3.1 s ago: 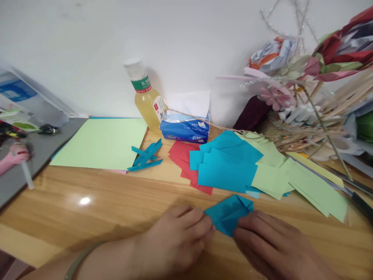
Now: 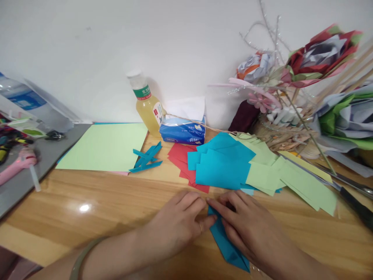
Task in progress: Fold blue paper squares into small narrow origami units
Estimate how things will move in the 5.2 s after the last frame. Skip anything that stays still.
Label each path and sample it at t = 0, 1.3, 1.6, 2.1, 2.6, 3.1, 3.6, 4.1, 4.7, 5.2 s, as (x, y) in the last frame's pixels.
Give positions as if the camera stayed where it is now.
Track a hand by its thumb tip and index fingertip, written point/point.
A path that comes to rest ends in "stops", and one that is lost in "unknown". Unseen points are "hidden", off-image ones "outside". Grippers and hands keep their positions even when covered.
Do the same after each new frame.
folded blue origami paper: (228, 240) (220, 211) (220, 205) (217, 204) (219, 204) (222, 212) (220, 208) (220, 208) (223, 213) (220, 212)
left hand: (209, 223)/(212, 215) (204, 217)/(205, 214) (204, 205)/(208, 206) (202, 202)/(209, 194) (206, 207)/(209, 204) (207, 214)/(206, 218) (208, 210)/(206, 216) (209, 208)/(204, 213) (203, 212)/(203, 212) (204, 212)/(204, 216)
right hand: (224, 215)/(207, 202) (239, 224)/(237, 224) (240, 209)/(233, 208) (234, 204)/(228, 198) (238, 213)/(233, 205) (238, 220)/(240, 222) (241, 218)/(240, 226) (240, 213)/(241, 223) (240, 222)/(242, 222) (240, 219)/(240, 225)

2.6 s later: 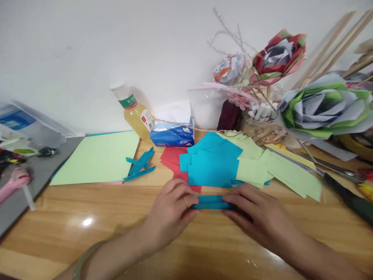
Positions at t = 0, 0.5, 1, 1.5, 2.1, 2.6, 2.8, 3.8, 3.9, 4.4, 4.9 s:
folded blue origami paper: (211, 202) (214, 210) (213, 206) (213, 206) (216, 210) (214, 210) (213, 209) stops
left hand: (198, 206)/(201, 203) (200, 213)/(199, 217) (201, 210)/(199, 215) (202, 207)/(198, 213) (197, 212)/(197, 212) (198, 212)/(198, 215) (198, 211)/(199, 215) (195, 207)/(197, 213) (195, 209)/(196, 214) (195, 207)/(195, 212) (194, 206)/(196, 209)
right hand: (230, 208)/(224, 201) (231, 215)/(232, 217) (233, 213)/(233, 221) (231, 209)/(233, 218) (232, 218)/(234, 217) (233, 214)/(233, 220) (232, 213)/(234, 220) (232, 212)/(235, 221) (232, 213)/(234, 222) (230, 212)/(233, 218) (235, 218)/(221, 217)

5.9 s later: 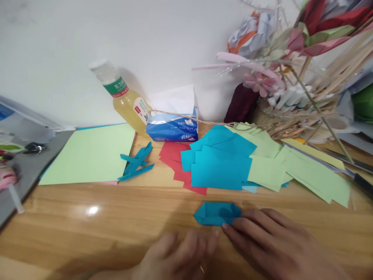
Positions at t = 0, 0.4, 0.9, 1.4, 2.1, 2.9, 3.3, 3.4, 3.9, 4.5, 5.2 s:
folded blue origami paper: (218, 214) (227, 214) (231, 216) (231, 211) (243, 221) (220, 228) (222, 227) (222, 228) (220, 225) (220, 220) (220, 220)
left hand: (202, 249)/(209, 234) (206, 243)/(213, 228) (203, 233)/(215, 220) (213, 222)/(217, 217) (229, 245)/(224, 228) (204, 220)/(208, 227) (209, 234)/(209, 230) (207, 230)/(210, 229) (209, 235)/(206, 234) (205, 222)/(205, 229) (202, 221)/(204, 228)
right hand: (254, 244)/(224, 232) (258, 244)/(233, 235) (273, 238)/(258, 242) (248, 219)/(230, 201) (232, 231)/(230, 236) (240, 225)/(229, 220) (244, 230)/(238, 227) (243, 229)/(239, 229) (241, 224)/(240, 231) (242, 221)/(240, 227) (242, 221)/(241, 232)

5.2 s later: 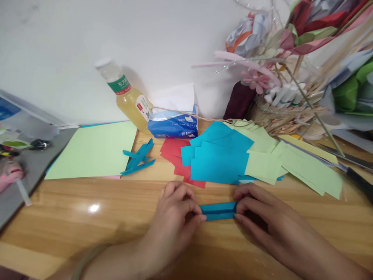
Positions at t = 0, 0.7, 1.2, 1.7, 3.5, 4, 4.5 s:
left hand: (201, 213)/(202, 218) (201, 228)/(209, 218) (204, 237)/(211, 216) (199, 237)/(209, 219) unknown
right hand: (239, 211)/(238, 221) (247, 219)/(223, 208) (227, 253)/(211, 219) (248, 236)/(216, 219) unknown

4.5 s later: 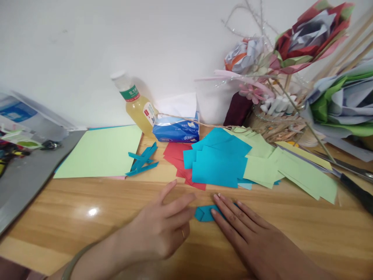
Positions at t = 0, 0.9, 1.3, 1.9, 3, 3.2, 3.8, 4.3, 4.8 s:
folded blue origami paper: (212, 213) (215, 212) (218, 213) (219, 208) (219, 213) (217, 204) stops
left hand: (193, 224)/(194, 226) (198, 234)/(207, 218) (207, 220)/(206, 219) (210, 208)/(206, 212) (205, 207)/(207, 214) (204, 207)/(207, 213) (212, 207)/(203, 205) (196, 222)/(204, 210) (193, 224)/(199, 219)
right hand: outside/(212, 214) (238, 276)/(221, 212) (238, 218)/(229, 214) (232, 202)/(233, 207) (237, 210)/(234, 214) (237, 209)/(231, 209) (238, 216)/(222, 205) (251, 220)/(228, 205) (256, 220)/(235, 203)

